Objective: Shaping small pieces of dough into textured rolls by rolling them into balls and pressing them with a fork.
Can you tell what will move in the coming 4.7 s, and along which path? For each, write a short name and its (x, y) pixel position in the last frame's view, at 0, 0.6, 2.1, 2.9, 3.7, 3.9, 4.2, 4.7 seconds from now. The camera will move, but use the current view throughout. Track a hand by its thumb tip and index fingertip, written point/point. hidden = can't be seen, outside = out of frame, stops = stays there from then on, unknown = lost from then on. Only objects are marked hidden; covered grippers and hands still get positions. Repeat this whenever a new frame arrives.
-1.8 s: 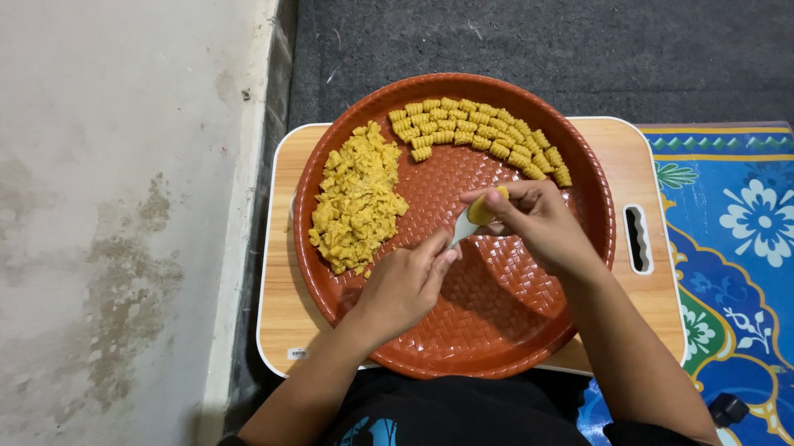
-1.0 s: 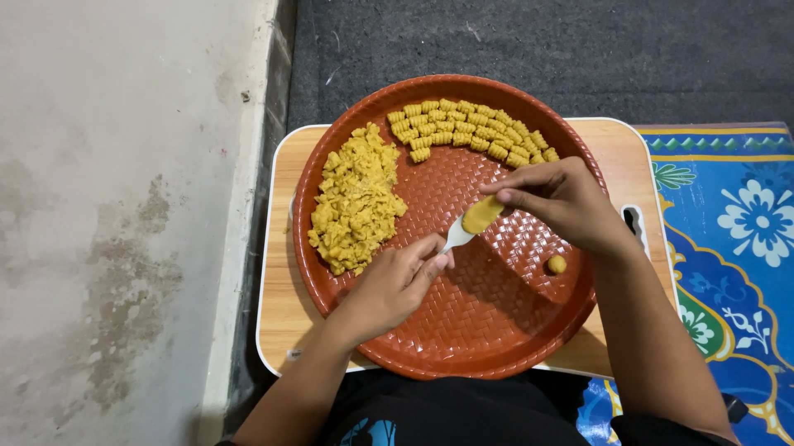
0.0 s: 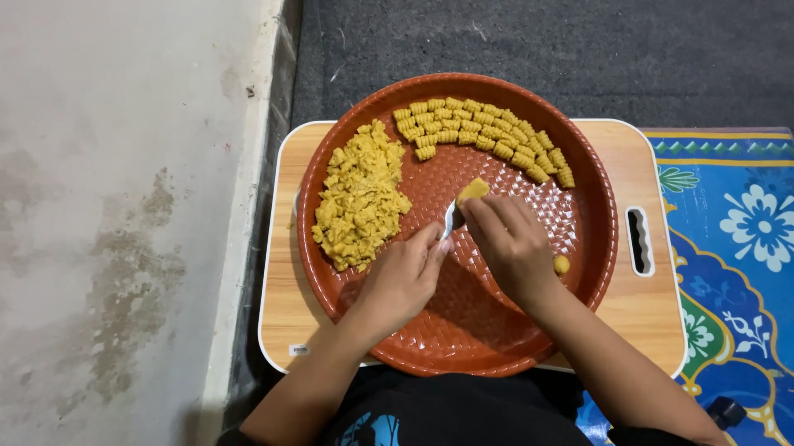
yellow dough piece: (473, 192) (472, 197) (464, 194) (455, 205) (472, 139) (447, 145) (450, 142) (451, 139)
right hand: (465, 208)/(465, 206) (468, 211)/(463, 214) (472, 195)/(471, 190) (461, 213)/(465, 201) (476, 153)/(475, 136) (457, 155)/(457, 141) (454, 148)/(461, 143) (574, 254)/(551, 234)

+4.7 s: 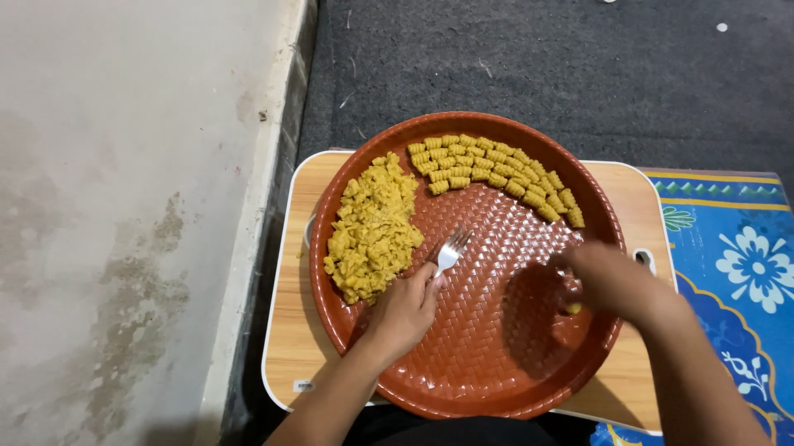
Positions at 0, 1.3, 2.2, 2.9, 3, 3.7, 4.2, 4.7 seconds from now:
metal fork: (439, 270) (459, 288) (456, 279) (464, 282) (462, 280) (460, 285) (459, 293) (461, 298)
yellow dough piece: (573, 306) (481, 267) (486, 250) (495, 250) (492, 251) (493, 253) (497, 264) (503, 271)
left hand: (436, 283)/(441, 285) (456, 298)/(453, 310) (454, 294)/(456, 291) (460, 296)/(462, 293) (459, 296)/(462, 293) (455, 300)/(460, 301) (452, 307)/(457, 315) (456, 309)/(458, 325)
right hand: (573, 292)/(551, 271) (490, 266)/(478, 258) (467, 255)/(467, 239) (482, 241)/(475, 238) (483, 240)/(475, 240) (507, 228)/(483, 244) (504, 255)/(487, 210) (508, 286)/(490, 258)

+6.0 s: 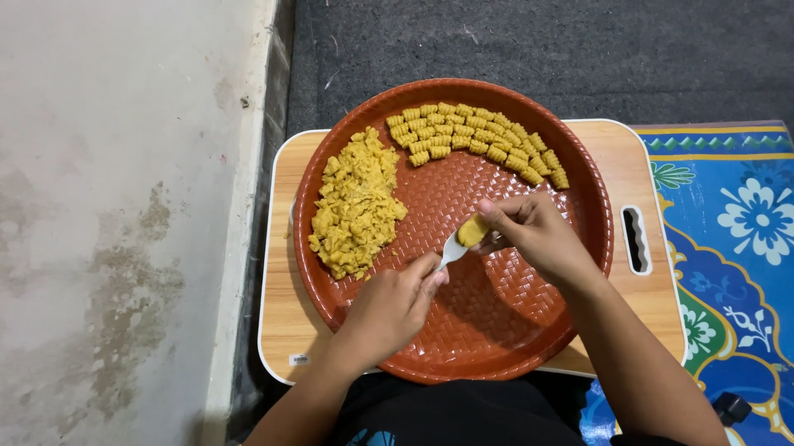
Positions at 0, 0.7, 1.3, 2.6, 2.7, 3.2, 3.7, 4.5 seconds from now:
yellow dough piece: (473, 229) (467, 230) (476, 222) (467, 216) (467, 218) (465, 217) (462, 215) (444, 234)
right hand: (481, 204)/(470, 223) (480, 213)/(481, 209) (460, 224)/(482, 181) (471, 227)/(456, 228) (468, 230)/(458, 230) (459, 231)/(452, 229) (470, 224)/(455, 221) (456, 234)/(450, 229)

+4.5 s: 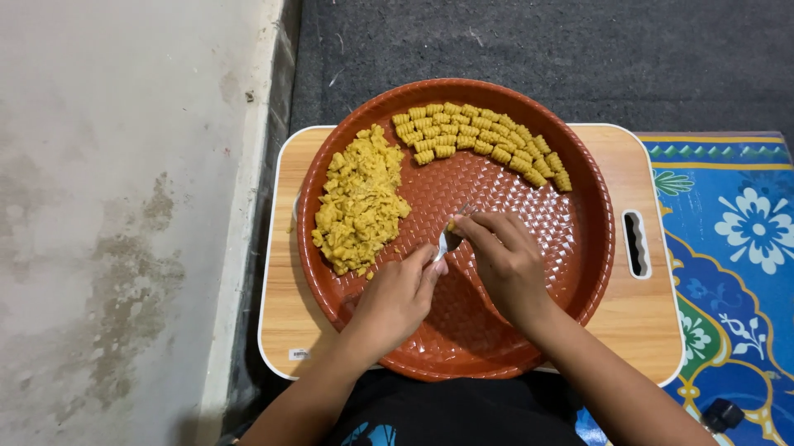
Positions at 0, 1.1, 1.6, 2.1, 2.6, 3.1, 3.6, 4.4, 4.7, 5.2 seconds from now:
metal fork: (440, 254) (432, 247) (434, 239) (435, 243) (440, 281) (442, 293) stops
yellow dough piece: (453, 227) (474, 156) (468, 148) stops
yellow dough piece: hidden hidden hidden hidden hidden hidden hidden (405, 197) (425, 179) (431, 168)
left hand: (437, 267)/(441, 273) (429, 262)/(431, 263) (431, 256)/(432, 255) (430, 258)/(432, 261) (426, 285)/(434, 281) (432, 299)/(441, 282) (414, 293)/(412, 268) (384, 227)/(379, 227) (386, 156)/(385, 162) (385, 152)/(385, 152)
right hand: (463, 227)/(457, 222) (476, 166)/(478, 154) (464, 160)/(472, 147) (477, 150)/(481, 143) (453, 170)/(442, 165) (391, 236)/(377, 202) (399, 210)/(392, 205) (396, 198)/(396, 187) (415, 185)/(411, 181) (420, 173)/(415, 177)

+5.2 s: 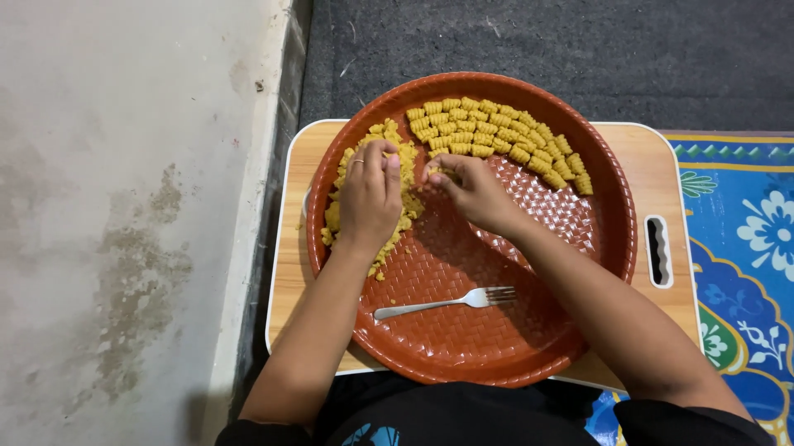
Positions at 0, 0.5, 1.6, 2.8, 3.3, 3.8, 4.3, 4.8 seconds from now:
yellow dough piece: (440, 173) (457, 173) (470, 172) (436, 180) (448, 165) (439, 166) (445, 152) (447, 159)
left hand: (394, 156)/(394, 156) (409, 163)/(408, 169) (409, 167)/(406, 175) (436, 189)/(426, 182) (386, 185)/(368, 184) (372, 195)/(361, 176) (391, 180)/(410, 167) (411, 171)/(425, 158)
right hand: (430, 178)/(424, 182) (453, 154)/(439, 157) (469, 132)/(464, 161) (438, 169)/(433, 164) (442, 170)/(433, 164) (442, 163)/(431, 170) (448, 156)/(433, 136) (449, 157)/(442, 145)

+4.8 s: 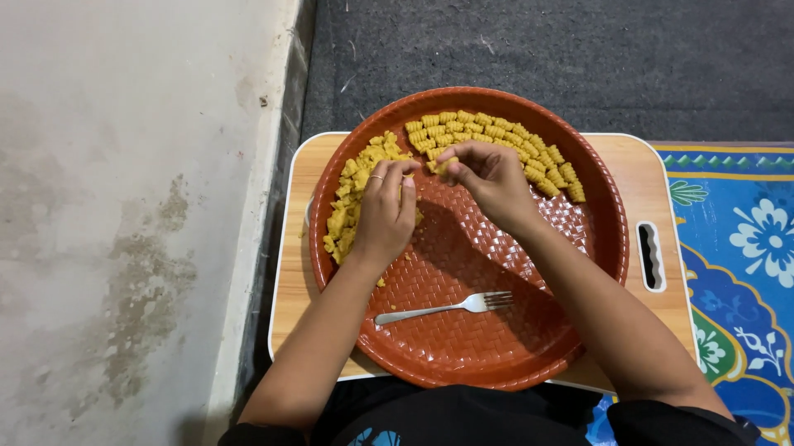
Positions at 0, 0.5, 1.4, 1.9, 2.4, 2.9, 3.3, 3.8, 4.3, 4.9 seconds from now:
yellow dough piece: (443, 166) (441, 165) hidden hidden hidden (527, 243) (558, 215) stops
left hand: (409, 178)/(421, 165) (411, 181)/(423, 175) (452, 186)/(503, 189) (459, 197)/(519, 206) (474, 195)/(528, 207) (466, 174)/(517, 170) (368, 188)/(368, 163) (448, 225)/(448, 187) (453, 232)/(449, 215) (445, 224)/(482, 242)
right hand: (445, 164)/(438, 152) (438, 169)/(433, 154) (437, 232)/(428, 199) (406, 304)/(389, 244) (411, 316)/(405, 267) (535, 202)/(553, 135) (572, 211)/(604, 152) (453, 223)/(450, 188) (455, 222)/(450, 204) (425, 284)/(416, 223)

